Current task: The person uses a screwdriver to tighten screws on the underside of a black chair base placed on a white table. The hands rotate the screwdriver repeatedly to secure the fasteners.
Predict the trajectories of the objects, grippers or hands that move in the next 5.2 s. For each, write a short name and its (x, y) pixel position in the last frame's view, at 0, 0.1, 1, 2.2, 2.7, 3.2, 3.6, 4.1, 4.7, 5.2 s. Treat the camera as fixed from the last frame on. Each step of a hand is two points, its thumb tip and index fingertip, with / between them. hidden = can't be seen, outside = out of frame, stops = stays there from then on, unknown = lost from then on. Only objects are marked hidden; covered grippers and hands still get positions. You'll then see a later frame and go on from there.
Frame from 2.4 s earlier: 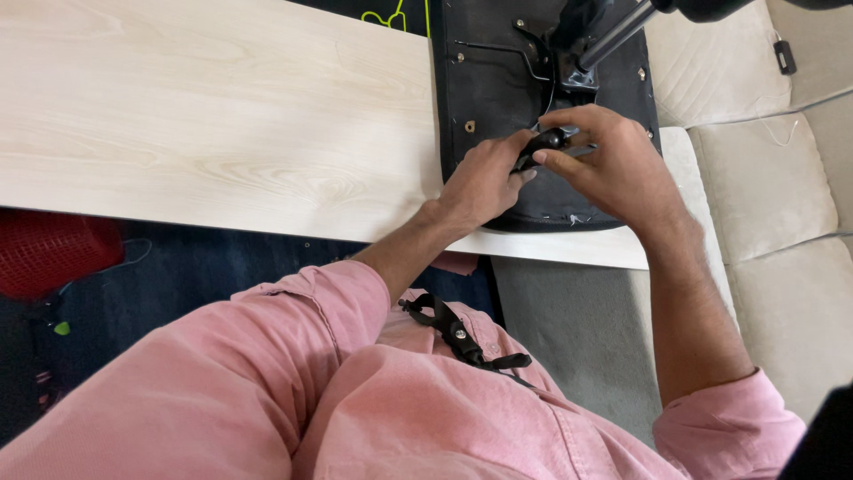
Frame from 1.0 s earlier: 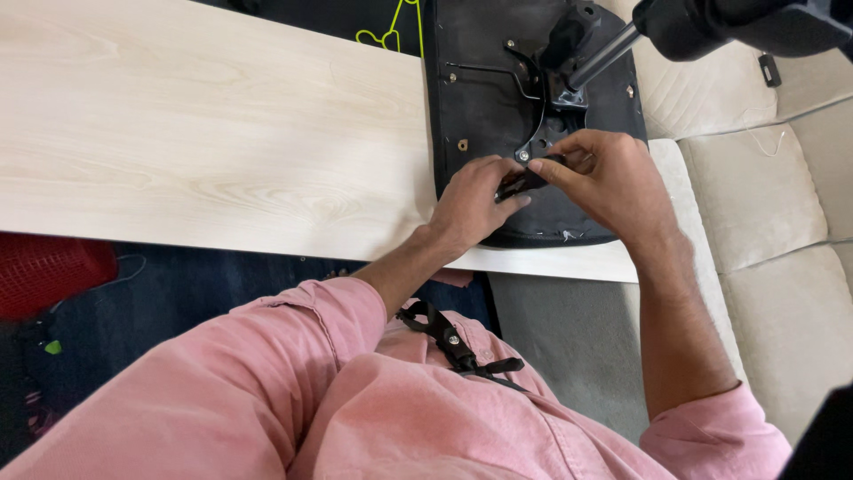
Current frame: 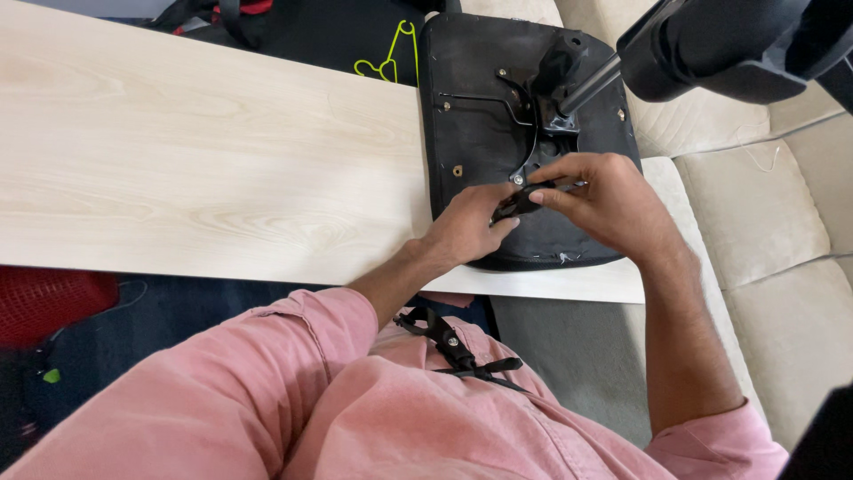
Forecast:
left hand: (520, 221)/(518, 202) (526, 231)/(517, 201) (520, 218)/(516, 190) (516, 224)/(512, 207) (530, 233)/(512, 201) (522, 221)/(514, 202) (520, 223)/(513, 201) (524, 229)/(507, 206) (516, 224)/(508, 202) (517, 214)/(514, 183)
right hand: (528, 197)/(529, 177) (538, 195)/(553, 185) (528, 202)/(543, 167) (538, 203)/(534, 184) (527, 195)/(527, 183) (531, 197)/(511, 170) (523, 207)/(499, 180) (534, 203)/(508, 180) (532, 191)/(551, 183) (517, 193)/(518, 164)

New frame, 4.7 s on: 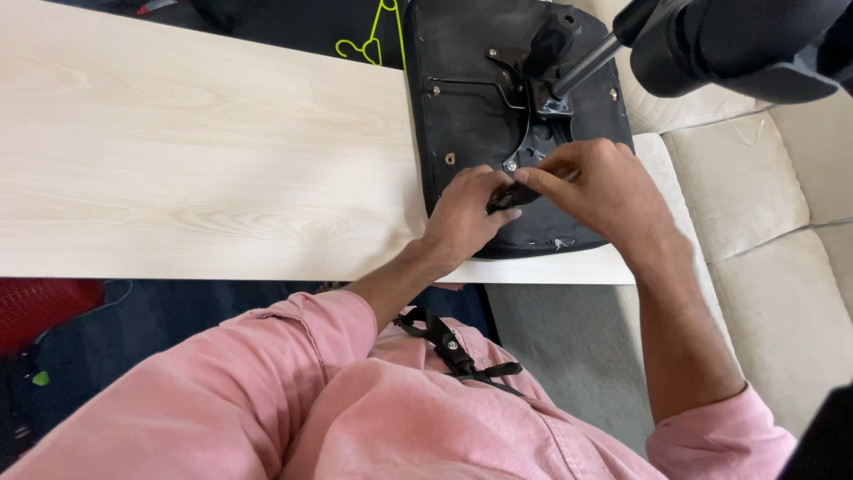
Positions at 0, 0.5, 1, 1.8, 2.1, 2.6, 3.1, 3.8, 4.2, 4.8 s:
left hand: (513, 213)/(505, 191) (514, 203)/(510, 172) (526, 212)/(529, 179) (527, 209)/(519, 189) (485, 218)/(478, 210) (459, 227)/(464, 228) (455, 227)/(463, 225) (472, 231)/(460, 233) stops
right hand: (532, 181)/(551, 173) (520, 187)/(519, 155) (533, 191)/(533, 167) (521, 188)/(529, 167) (523, 195)/(525, 174) (514, 168)/(553, 196) (529, 209)/(530, 179) (510, 181)/(550, 210) (523, 214)/(511, 174) (513, 183)/(542, 208)

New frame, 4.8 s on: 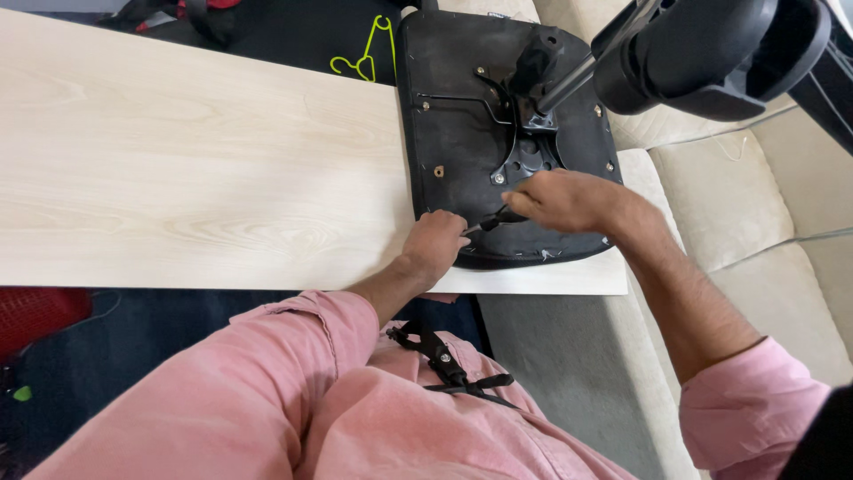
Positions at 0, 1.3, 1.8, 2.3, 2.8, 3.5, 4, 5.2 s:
right hand: (506, 196)/(534, 220) (486, 187)/(519, 213) (511, 217)/(507, 199) (490, 196)/(501, 181) (500, 189)/(538, 215) (519, 189)/(539, 219) (525, 203)/(518, 182) (502, 207)/(530, 215)

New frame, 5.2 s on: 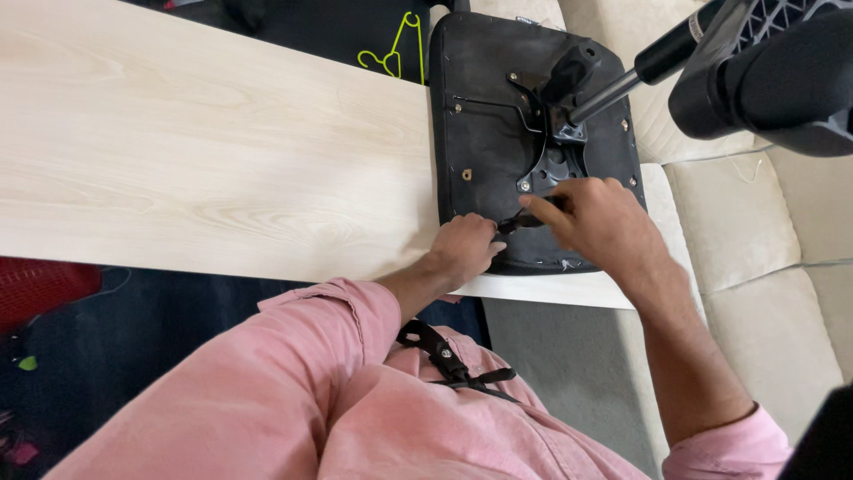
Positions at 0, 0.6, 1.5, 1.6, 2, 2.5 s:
left hand: (498, 246)/(485, 241) (491, 244)/(483, 246) (532, 243)/(505, 219) (545, 237)/(526, 202) (545, 234)/(537, 203) (534, 229)/(528, 205)
right hand: (535, 212)/(560, 221) (536, 198)/(565, 235) (545, 209)/(554, 190) (550, 215)/(547, 194) (545, 212)/(536, 190) (545, 214)/(531, 189)

